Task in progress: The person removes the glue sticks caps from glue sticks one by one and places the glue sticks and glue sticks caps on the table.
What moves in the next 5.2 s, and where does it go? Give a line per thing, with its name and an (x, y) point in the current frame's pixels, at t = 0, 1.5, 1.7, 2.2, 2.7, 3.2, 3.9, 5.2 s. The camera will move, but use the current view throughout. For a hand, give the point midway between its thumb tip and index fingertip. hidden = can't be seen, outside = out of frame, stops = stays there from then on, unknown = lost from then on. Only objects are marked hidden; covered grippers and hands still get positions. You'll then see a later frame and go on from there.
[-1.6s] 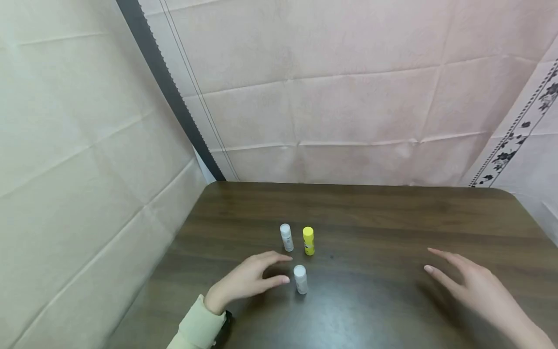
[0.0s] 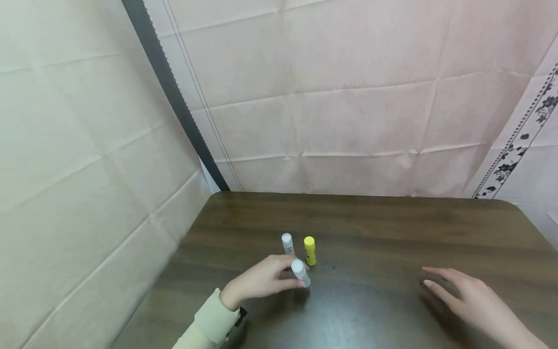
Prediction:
white glue stick: (303, 275) (315, 243) (318, 247) (324, 252) (327, 255) (327, 259) (322, 263) (323, 264)
clear plastic glue stick cap: (298, 267) (317, 231) (321, 234) (331, 241) (334, 244) (334, 249) (334, 252) (334, 258)
left hand: (304, 281) (318, 252) (320, 254) (325, 262) (328, 265) (329, 266) (324, 272) (325, 273)
right hand: (421, 275) (432, 269) (434, 267) (407, 231) (353, 212) (325, 237) (333, 260) (336, 260)

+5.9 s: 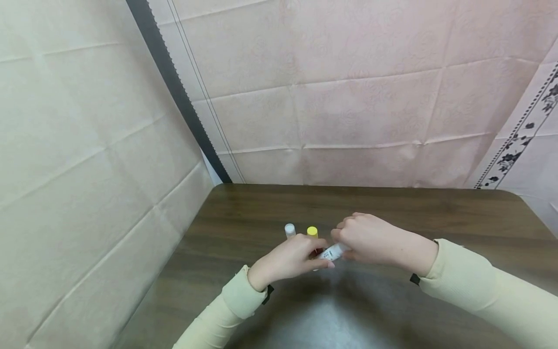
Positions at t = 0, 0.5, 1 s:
white glue stick: (327, 256) (325, 257) (315, 254)
clear plastic glue stick cap: (339, 248) (344, 246) (377, 221)
left hand: (328, 265) (326, 266) (314, 264)
right hand: (341, 252) (348, 248) (374, 227)

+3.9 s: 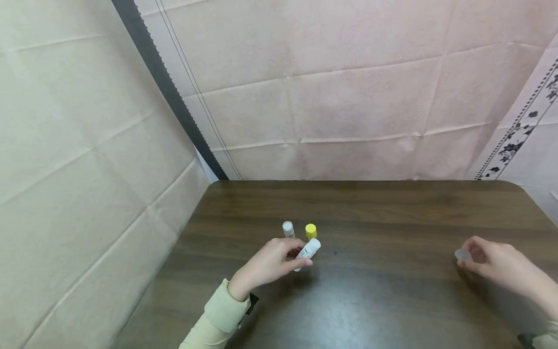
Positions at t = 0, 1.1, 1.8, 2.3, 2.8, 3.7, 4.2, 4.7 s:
white glue stick: (306, 253) (305, 255) (305, 257) (306, 254) (289, 237) (248, 221) (242, 224) (244, 227)
left hand: (308, 260) (307, 263) (308, 262) (309, 261) (289, 243) (249, 226) (243, 227) (245, 231)

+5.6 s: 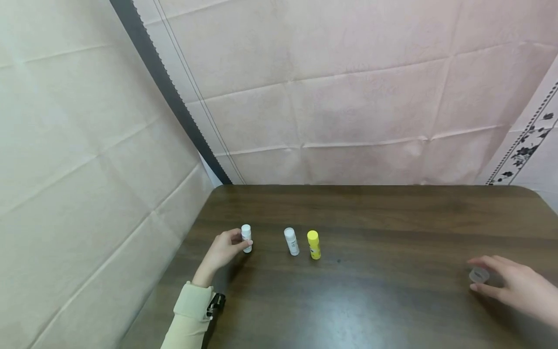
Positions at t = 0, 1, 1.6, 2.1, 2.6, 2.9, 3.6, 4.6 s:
white glue stick: (247, 238) (244, 244) (236, 244) stops
left hand: (249, 240) (244, 245) (242, 227) (272, 230) (281, 232) (289, 235) (293, 243) (294, 245)
right hand: (467, 275) (471, 276) (465, 273) (441, 262) (432, 261) stops

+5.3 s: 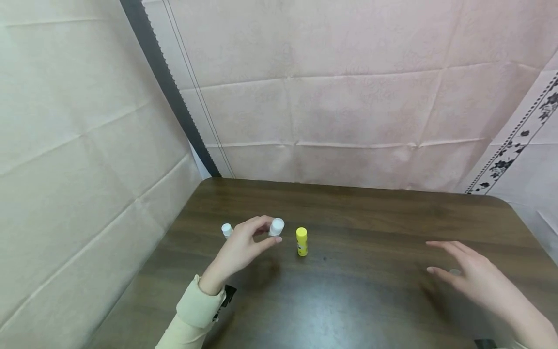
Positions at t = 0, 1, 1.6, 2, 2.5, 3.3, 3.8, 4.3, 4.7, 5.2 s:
white glue stick: (274, 232) (307, 251) (318, 258) (320, 260) (319, 262) (320, 268) (319, 270) (319, 271) (317, 273) (317, 277)
clear plastic glue stick cap: (277, 225) (322, 248) (333, 256) (335, 259) (333, 261) (333, 268) (332, 269) (331, 272) (331, 274) (331, 278)
left hand: (279, 234) (311, 256) (320, 263) (323, 265) (324, 266) (321, 275) (319, 278) (320, 278) stops
right hand: (425, 257) (412, 251) (372, 241) (335, 253) (328, 264) (329, 273) (329, 272) (328, 276) (329, 278) (324, 281)

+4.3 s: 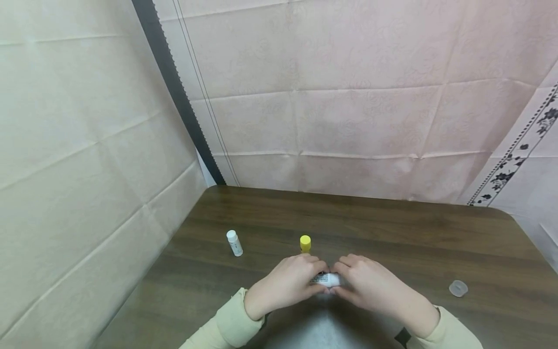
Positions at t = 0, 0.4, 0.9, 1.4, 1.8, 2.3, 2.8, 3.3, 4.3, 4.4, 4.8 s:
white glue stick: (323, 279) (321, 281) (321, 284) (322, 289) (321, 290) (323, 289) (320, 286) (314, 284) stops
clear plastic glue stick cap: (335, 280) (334, 282) (334, 286) (335, 289) (334, 291) (336, 289) (343, 286) (378, 261) (414, 250) (418, 250) (427, 253)
left hand: (323, 286) (324, 287) (324, 290) (325, 293) (324, 296) (325, 295) (320, 291) (314, 290) stops
right hand: (332, 284) (332, 286) (328, 289) (330, 294) (328, 297) (334, 293) (343, 285) (370, 264) (407, 251) (411, 251) (419, 255)

